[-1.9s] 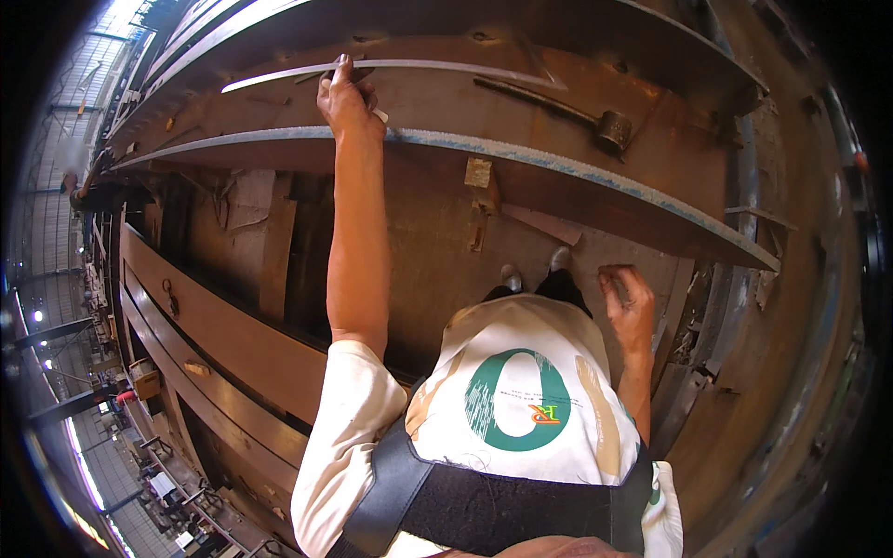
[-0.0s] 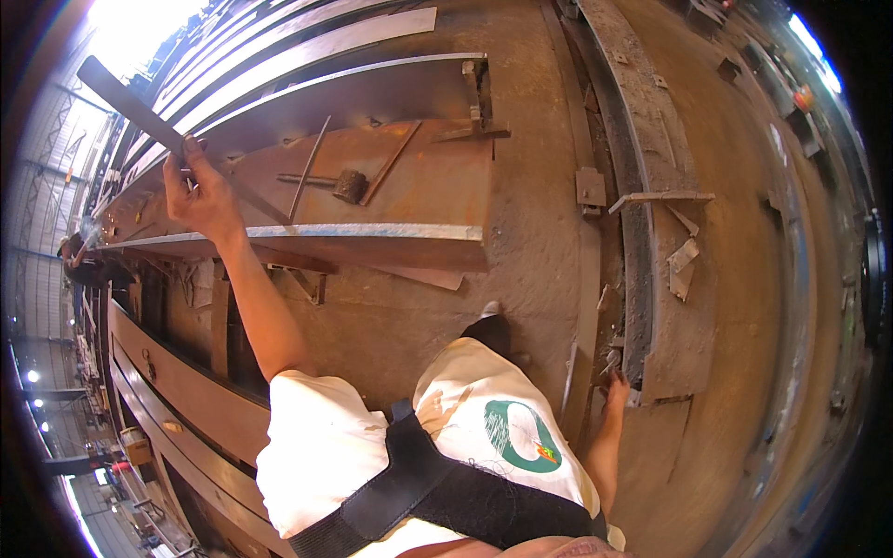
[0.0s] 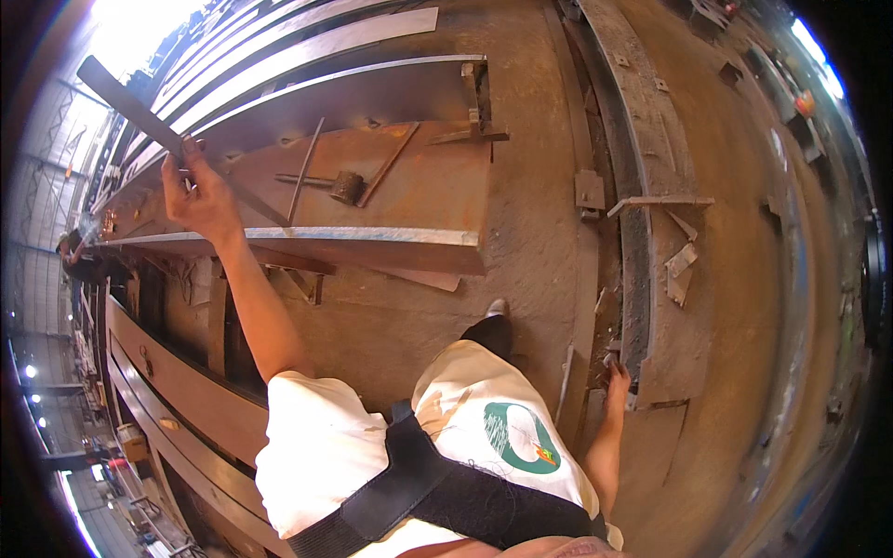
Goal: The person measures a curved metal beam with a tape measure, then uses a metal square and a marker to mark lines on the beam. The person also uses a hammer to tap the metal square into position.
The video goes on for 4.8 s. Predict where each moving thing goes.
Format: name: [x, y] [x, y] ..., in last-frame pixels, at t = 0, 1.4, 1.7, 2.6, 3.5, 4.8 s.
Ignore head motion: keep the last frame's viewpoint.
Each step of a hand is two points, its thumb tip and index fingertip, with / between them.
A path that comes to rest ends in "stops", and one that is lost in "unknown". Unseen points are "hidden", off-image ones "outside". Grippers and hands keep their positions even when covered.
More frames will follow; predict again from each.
long steel L-shaped square: [198, 155] [177, 196] [219, 264] [240, 243] stops
hammer with cylindrical metal head: [329, 186] [329, 186] [329, 186] [322, 179] [430, 191] [556, 159]
small white chalk marker: hidden hidden [177, 278] [243, 273] [299, 319] hidden
left hand: [188, 139]/[185, 136] [207, 178]/[201, 184] [179, 257]/[181, 268] [219, 254]/[221, 256] [290, 291]/[290, 289] [427, 369]/[433, 371]
right hand: [611, 363]/[611, 362] [635, 206]/[633, 209] [532, 188]/[524, 189] [341, 194]/[327, 173] [444, 191]/[425, 187] [563, 163]/[572, 174]

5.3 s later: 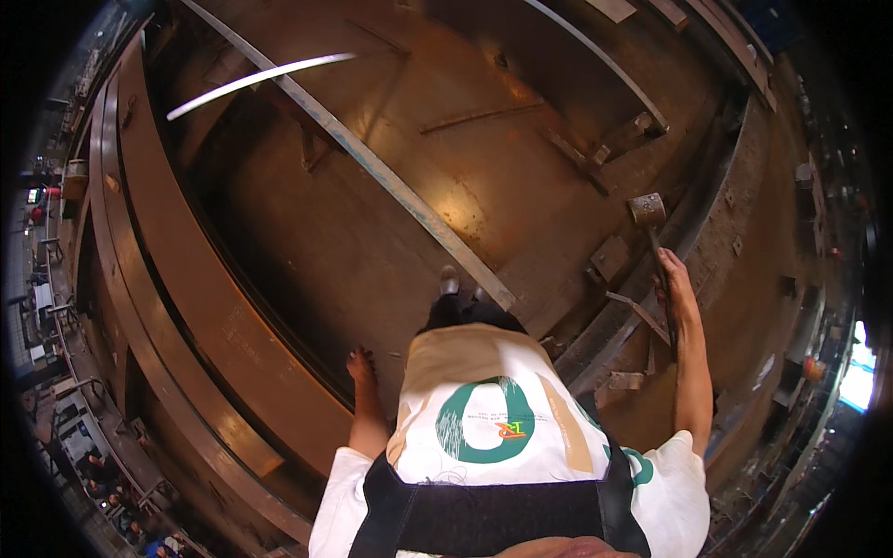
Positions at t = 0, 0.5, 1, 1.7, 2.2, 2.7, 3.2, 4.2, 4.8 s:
hammer with cylindrical metal head: [654, 241] [744, 237] [640, 228] [639, 267] [672, 223] [717, 253] [667, 269] [664, 240] [706, 273]
left hand: [362, 345]/[364, 348] [373, 317]/[374, 323] [378, 328]/[379, 333] [335, 336]/[332, 340] [366, 291]/[366, 297] [376, 316]/[381, 323] [381, 317]/[385, 326] [374, 332]/[376, 339] [373, 330]/[380, 340]
right hand: [663, 246]/[654, 248] [735, 244]/[736, 236] [638, 250]/[639, 244] [630, 277]/[634, 282] [657, 221]/[655, 230] [706, 246]/[707, 250] [653, 277]/[657, 279] [644, 246]/[646, 251] [701, 254]/[700, 261]

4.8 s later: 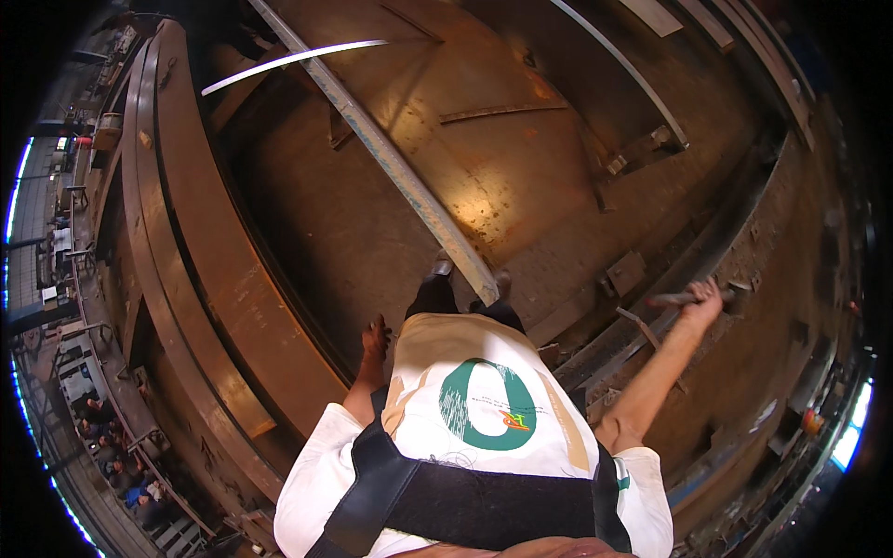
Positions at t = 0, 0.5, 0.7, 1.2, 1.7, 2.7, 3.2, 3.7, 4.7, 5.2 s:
hammer with cylindrical metal head: [713, 297] [728, 325] [694, 292] [728, 338] [687, 317] [709, 381] [592, 288] [653, 267] [664, 122] [680, 204]
left hand: [378, 312]/[383, 322] [382, 301]/[385, 308] [373, 302]/[376, 311] [380, 302]/[382, 311] [382, 288]/[382, 297] [381, 294]/[378, 300] [372, 296]/[378, 304] [388, 311]/[392, 319] [352, 258]/[363, 266] [365, 314]/[377, 326]
right hand: [711, 277]/[709, 284] [720, 313]/[720, 324] [689, 276]/[685, 273] [729, 319]/[727, 334] [676, 324]/[678, 321] [703, 369]/[701, 383] [582, 308]/[594, 286] [651, 297]/[656, 280] [619, 96]/[642, 88] [675, 238]/[681, 226]

